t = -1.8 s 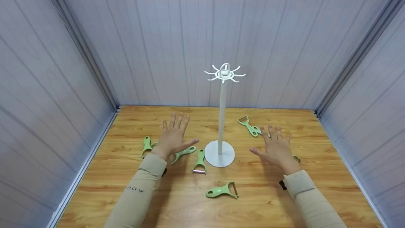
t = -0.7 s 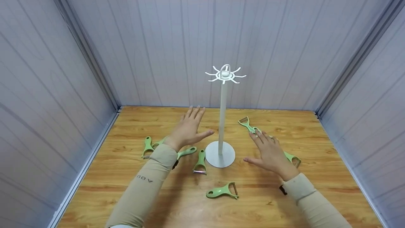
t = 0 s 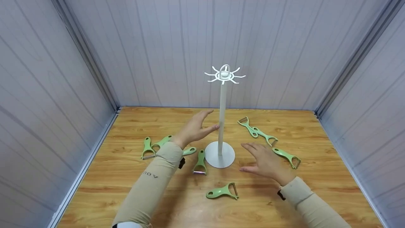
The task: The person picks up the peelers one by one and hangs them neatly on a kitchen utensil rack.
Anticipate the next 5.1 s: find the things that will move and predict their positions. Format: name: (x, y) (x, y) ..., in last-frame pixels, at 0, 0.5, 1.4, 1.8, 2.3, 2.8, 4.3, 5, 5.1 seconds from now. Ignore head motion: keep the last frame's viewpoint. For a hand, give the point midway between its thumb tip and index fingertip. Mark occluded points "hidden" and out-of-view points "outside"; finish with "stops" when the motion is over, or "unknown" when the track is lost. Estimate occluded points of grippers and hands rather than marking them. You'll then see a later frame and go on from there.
green peeler: (223, 191) (223, 191) (223, 191) (223, 191) (223, 191) (222, 192) (224, 182) (228, 173) (229, 171)
left hand: (214, 116) (218, 116) (223, 121) stops
right hand: (239, 156) (236, 162) (228, 174) (223, 180) (220, 189) (218, 192) (222, 183) (225, 174) (226, 172)

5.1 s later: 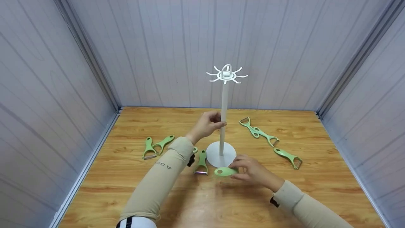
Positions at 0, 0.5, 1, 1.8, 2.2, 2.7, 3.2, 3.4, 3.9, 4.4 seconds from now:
green peeler: (230, 171) (234, 163) (236, 156) (237, 143) (238, 134) (241, 124) (242, 117) (243, 114) (245, 102) (245, 95)
right hand: (228, 172) (230, 163) (232, 157) (234, 145) (235, 136) (237, 127) (239, 121) (239, 118) (241, 107) (240, 99)

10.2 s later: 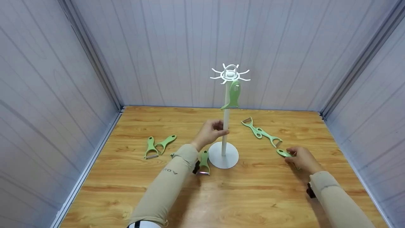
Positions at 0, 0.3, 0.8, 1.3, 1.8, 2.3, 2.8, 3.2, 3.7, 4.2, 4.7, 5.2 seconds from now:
green peeler: (288, 155) (287, 155) (287, 155) (285, 153) (279, 151) (270, 149) (263, 146) (259, 143) (256, 139) (255, 135) (256, 130) (257, 125)
right hand: (283, 153) (284, 154) (283, 153) (280, 150) (274, 149) (266, 146) (259, 143) (255, 141) (252, 137) (252, 134) (252, 129) (253, 123)

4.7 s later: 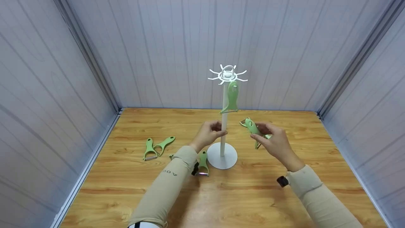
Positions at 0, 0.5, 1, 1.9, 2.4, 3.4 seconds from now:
green peeler: (254, 130) (255, 125) (254, 118) (254, 102) (254, 94) (247, 90)
right hand: (250, 129) (251, 124) (250, 116) (251, 101) (251, 93) (243, 89)

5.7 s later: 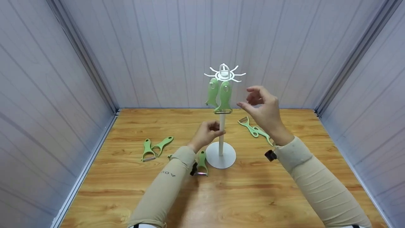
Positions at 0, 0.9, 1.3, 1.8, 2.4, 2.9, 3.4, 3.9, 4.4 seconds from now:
right hand: (240, 96) (259, 103) (264, 106) (266, 113) (265, 121) (264, 124) (264, 121) stops

